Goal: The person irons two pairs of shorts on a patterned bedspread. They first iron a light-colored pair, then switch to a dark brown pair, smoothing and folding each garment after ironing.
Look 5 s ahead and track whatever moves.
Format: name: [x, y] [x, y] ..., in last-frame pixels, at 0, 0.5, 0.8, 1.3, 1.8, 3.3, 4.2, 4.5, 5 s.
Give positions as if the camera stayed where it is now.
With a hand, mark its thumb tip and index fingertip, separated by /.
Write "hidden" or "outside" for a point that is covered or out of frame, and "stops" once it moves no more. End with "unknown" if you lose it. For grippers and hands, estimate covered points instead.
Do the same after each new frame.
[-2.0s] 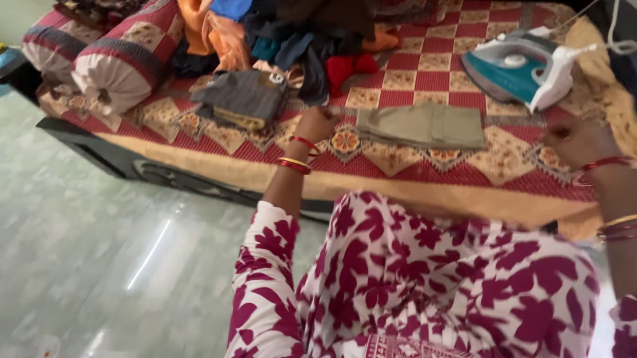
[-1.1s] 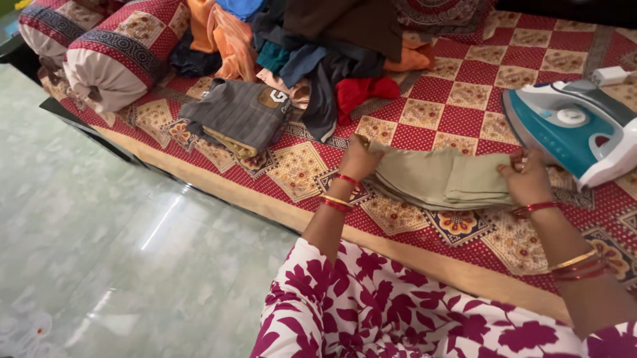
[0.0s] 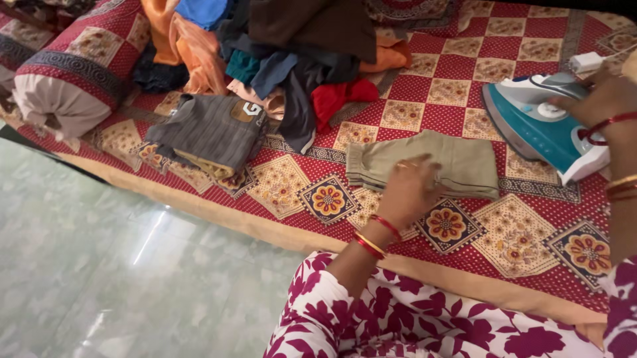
khaki shorts: [426, 159] [426, 159] [426, 159] [399, 169] [397, 169] [422, 165] [414, 162] stops
teal and white iron: [547, 119] [535, 128] [499, 162] [475, 153] [483, 169] [537, 124] [560, 134] stops
left hand: [445, 190]/[440, 166] [460, 220]/[461, 188] [438, 193]/[437, 188] [348, 144]/[345, 144] [346, 146]/[339, 146] [363, 154]/[336, 140] [362, 158]/[339, 146] stops
right hand: [554, 105]/[585, 94] [550, 116]/[574, 104] [517, 151]/[534, 139] [490, 142]/[501, 128] [506, 158]/[515, 143] [549, 128]/[572, 110] [430, 165]/[446, 163] [433, 167]/[444, 162] [431, 163]/[439, 165]

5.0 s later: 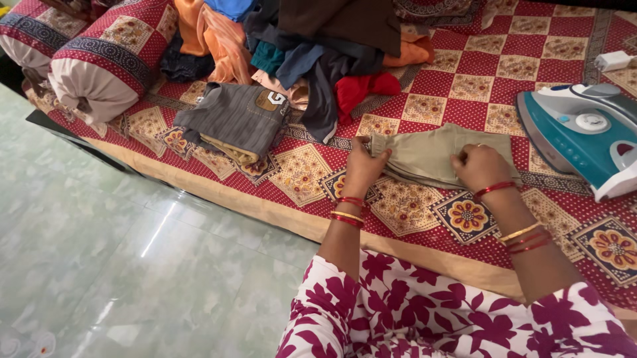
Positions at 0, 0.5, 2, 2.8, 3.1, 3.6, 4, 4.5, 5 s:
khaki shorts: [440, 156] [451, 157] [547, 172] [516, 156] [512, 164] [487, 172] stops
teal and white iron: [587, 132] [587, 132] [587, 132] [587, 132] [587, 132] [577, 130] [574, 133] [491, 143] [480, 140]
left hand: [388, 152]/[366, 140] [391, 150]/[368, 139] [502, 150]/[503, 139] [498, 182]/[479, 142] [490, 174]/[477, 142] [484, 213]/[468, 174] [488, 218]/[471, 179] [484, 216]/[466, 179] [480, 206]/[467, 206]
right hand: [456, 158]/[464, 160] [480, 169]/[489, 143] [529, 157]/[519, 149] [487, 169]/[488, 151] [492, 172]/[491, 153] [601, 102]/[635, 85] [567, 113]/[617, 107] [479, 136]/[514, 109] [466, 133]/[503, 113]

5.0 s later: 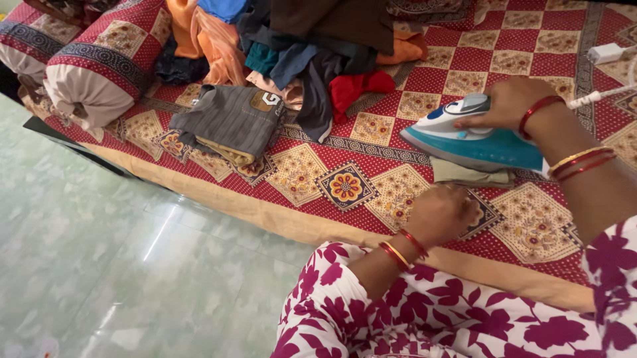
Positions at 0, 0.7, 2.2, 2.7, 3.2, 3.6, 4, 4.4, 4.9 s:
khaki shorts: [472, 174] [472, 174] [472, 174] [501, 168] [505, 151] [499, 153] [514, 196] [452, 222] [452, 222]
teal and white iron: [475, 137] [473, 136] [548, 155] [573, 148] [568, 148] [566, 148] [564, 149] [555, 142] [473, 175]
left hand: [474, 202]/[461, 202] [396, 147]/[396, 134] [441, 173]/[428, 157] [450, 156]/[434, 157] [455, 126]/[444, 115] [483, 141]/[478, 141] [500, 213]/[464, 175] [473, 204]/[446, 169] [388, 155]/[375, 136]
right hand: [458, 130]/[495, 109] [457, 124]/[505, 120] [537, 131]/[594, 135] [568, 124]/[622, 129] [565, 126]/[619, 130] [564, 127]/[618, 131] [561, 127]/[618, 132] [549, 122]/[605, 137] [455, 155]/[502, 156]

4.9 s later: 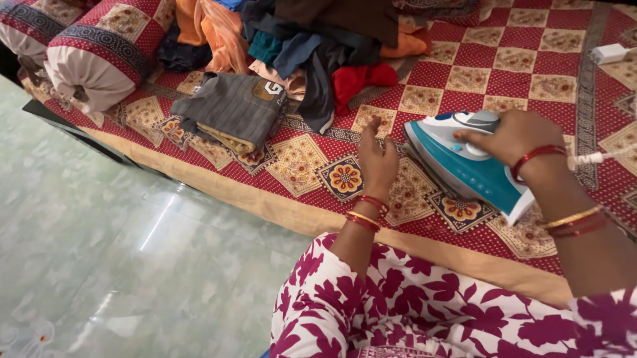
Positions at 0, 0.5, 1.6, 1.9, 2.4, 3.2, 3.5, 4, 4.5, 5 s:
khaki shorts: [430, 173] [430, 173] [446, 142] [445, 131] [450, 148] [446, 139] [449, 148] [442, 155] [450, 143] [458, 139]
teal and white iron: [470, 159] [466, 157] [513, 145] [494, 111] [490, 119] [480, 100] [485, 111] [497, 140] [502, 115] [576, 114]
left hand: [388, 137]/[377, 119] [395, 144]/[388, 124] [447, 167]/[428, 140] [444, 167]/[429, 140] [446, 167]/[425, 133] [443, 172]/[421, 134] [445, 172]/[418, 131] [447, 169]/[424, 136] [446, 173]/[426, 139] [446, 173]/[431, 143]
right hand: [454, 138]/[499, 140] [458, 137]/[505, 145] [488, 136]/[538, 142] [477, 121]/[525, 132] [469, 109]/[510, 120] [464, 101]/[507, 111] [467, 106]/[510, 110] [482, 138]/[532, 132] [483, 110]/[528, 113] [548, 108]/[603, 114]

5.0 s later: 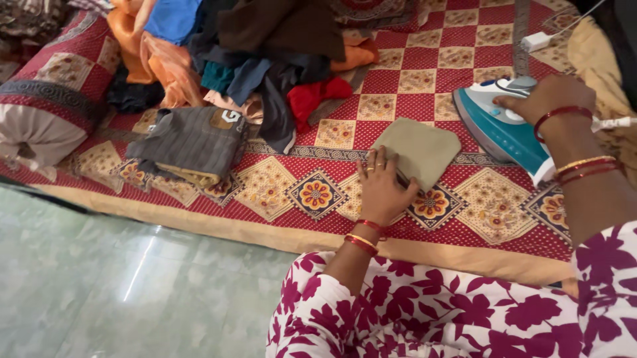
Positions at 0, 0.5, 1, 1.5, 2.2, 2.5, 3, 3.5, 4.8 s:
khaki shorts: [418, 151] [418, 151] [418, 151] [411, 149] [404, 156] [335, 142] [194, 112] [190, 140] [194, 146]
teal and white iron: [506, 124] outside [615, 66] outside stops
dark brown shorts: [284, 27] [284, 27] [284, 27] [284, 27] [284, 27] [284, 27] [284, 27] [284, 27] [298, 42]
left hand: [413, 181]/[394, 153] [432, 196]/[401, 154] [418, 191]/[413, 167] [405, 178]/[405, 161] [380, 155]/[374, 149] [316, 135]/[308, 130] [177, 126]/[166, 129] [201, 145]/[153, 156] [366, 74]/[374, 51]
right hand: [494, 105]/[543, 103] [559, 67]/[584, 61] [567, 103]/[580, 98] [561, 139]/[584, 134] [444, 151]/[447, 145] [442, 159]/[443, 153] [433, 158]/[436, 159] [430, 161]/[433, 157] [420, 171]/[424, 164]

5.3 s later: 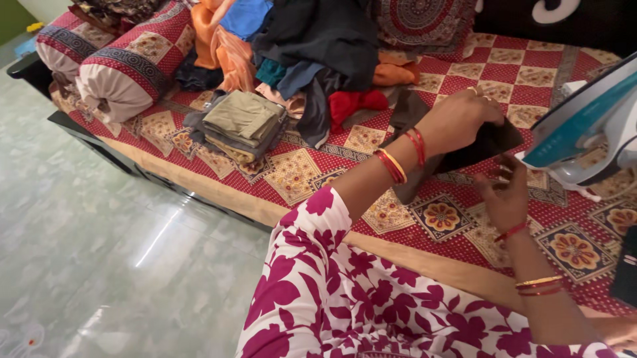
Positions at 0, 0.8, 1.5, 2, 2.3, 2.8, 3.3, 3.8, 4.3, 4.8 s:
dark brown shorts: [468, 147] [468, 141] [489, 143] [494, 126] [487, 130] [485, 66] [445, 159] [442, 160] [437, 162] [440, 166]
left hand: [476, 123]/[498, 123] [441, 111]/[457, 93] [420, 194]/[415, 182] [401, 77]/[399, 67] [395, 47]/[399, 41] [387, 67]/[395, 53] [367, 190]/[376, 184] [379, 125]/[377, 116] [382, 127]/[381, 111] [383, 119]/[385, 107]
right hand: [476, 177]/[503, 156] [531, 122]/[543, 110] [604, 118]/[590, 104] outside outside/[626, 98] [612, 96]/[608, 87] [520, 223]/[514, 215] [498, 189]/[498, 177] [457, 187]/[468, 164] [460, 184]/[474, 164]

